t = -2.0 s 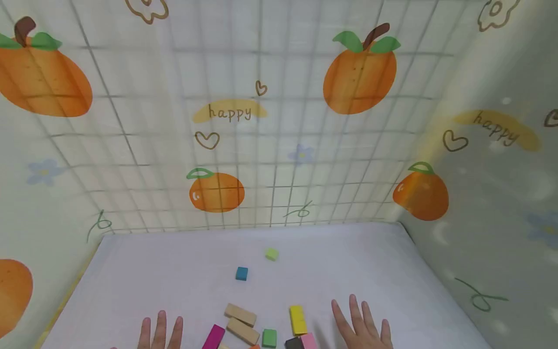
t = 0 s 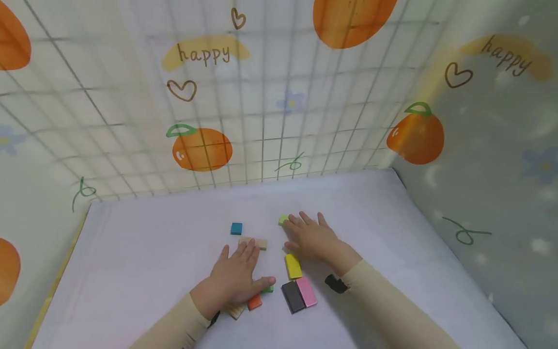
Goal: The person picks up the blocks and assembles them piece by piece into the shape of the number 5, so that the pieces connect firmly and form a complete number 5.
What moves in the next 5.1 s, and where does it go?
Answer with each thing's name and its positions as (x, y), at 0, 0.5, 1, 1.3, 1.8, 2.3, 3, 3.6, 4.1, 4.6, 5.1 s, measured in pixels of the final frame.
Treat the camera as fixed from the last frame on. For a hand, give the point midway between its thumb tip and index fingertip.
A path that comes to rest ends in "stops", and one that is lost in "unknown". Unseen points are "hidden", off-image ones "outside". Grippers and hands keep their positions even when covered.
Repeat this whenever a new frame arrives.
blue square block: (236, 229) (237, 227) (235, 226) (235, 226) (235, 226) (235, 226) (236, 225) (220, 226) (198, 239) stops
plain wooden long block: (254, 243) (261, 228) (261, 219) (261, 214) stops
plain wooden long block: (246, 281) (246, 281) (246, 281) (246, 281) (246, 281) (246, 281) (246, 281) (241, 268) (278, 251) (281, 257) (281, 257)
magenta long block: (215, 288) (215, 288) (215, 288) (215, 288) (215, 288) (215, 288) (215, 288) (215, 288) (214, 280) (225, 267) (233, 247)
left hand: (284, 256) (293, 243) unknown

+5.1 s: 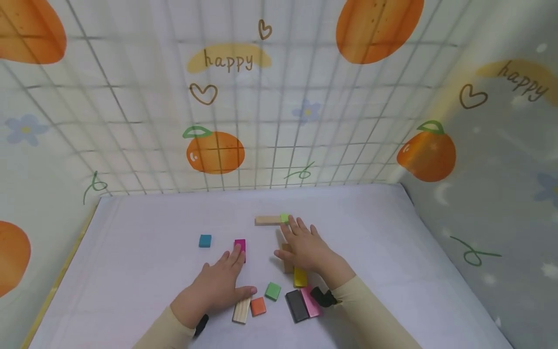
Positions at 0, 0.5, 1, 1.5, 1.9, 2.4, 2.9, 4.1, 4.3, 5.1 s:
magenta long block: (240, 251) (245, 237) (247, 229) (248, 227) hidden hidden hidden (251, 226) stops
left hand: (270, 267) (274, 253) (275, 247) (277, 242) unknown

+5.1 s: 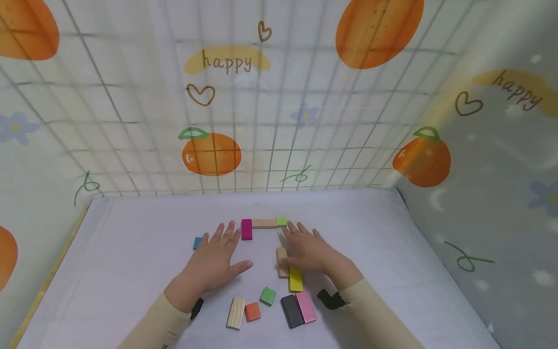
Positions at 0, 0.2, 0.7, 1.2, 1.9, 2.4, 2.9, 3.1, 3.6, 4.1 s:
striped wood-grain long block: (236, 313) (236, 313) (238, 310) (236, 298) (246, 277) (251, 267) (250, 260) (249, 259) (250, 254) (248, 251)
left hand: (265, 245) (257, 271) (263, 334) (264, 325) (275, 297) (278, 282) (278, 275) (277, 274) (277, 269) (276, 267)

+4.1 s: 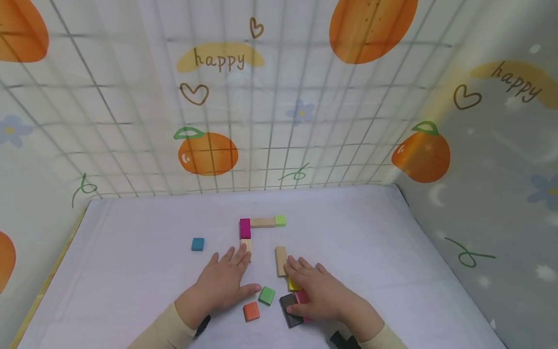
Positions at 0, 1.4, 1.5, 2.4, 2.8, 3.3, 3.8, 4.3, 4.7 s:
plain wooden long block: (281, 261) (281, 261) (281, 261) (276, 268) (271, 278) (272, 279) (274, 267) (270, 261) (268, 260)
yellow long block: (294, 283) (294, 283) (294, 283) (294, 283) (293, 272) (293, 275) (295, 266) hidden hidden

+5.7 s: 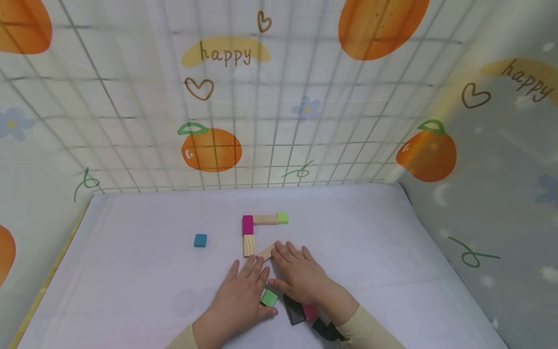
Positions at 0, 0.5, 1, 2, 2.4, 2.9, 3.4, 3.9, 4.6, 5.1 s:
yellow long block: hidden hidden hidden hidden hidden hidden (296, 264) (296, 263) (291, 271) (285, 280)

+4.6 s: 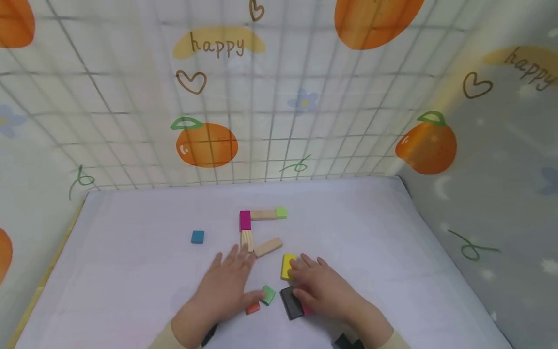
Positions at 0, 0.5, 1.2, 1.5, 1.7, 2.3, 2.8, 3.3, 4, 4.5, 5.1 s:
blue square block: (198, 237) (199, 235) (198, 237) (199, 237) (199, 239) (213, 265) (224, 267) (234, 268) stops
green square block: (268, 295) (268, 295) (275, 266) (291, 252) (292, 247) (291, 242) (293, 241) (292, 239) stops
yellow long block: (289, 267) (282, 276) (287, 277) stops
orange square block: (253, 307) (253, 307) (253, 307) (253, 307) (253, 307) (253, 305) (262, 314) stops
left hand: (279, 269) (241, 248) (246, 250) (236, 249) (238, 252) (256, 277) (276, 288) (284, 295) stops
right hand: (307, 279) (296, 289) (293, 273) (305, 259) (308, 253) (305, 252) (305, 251) (306, 250) (310, 247) (306, 247) (301, 248)

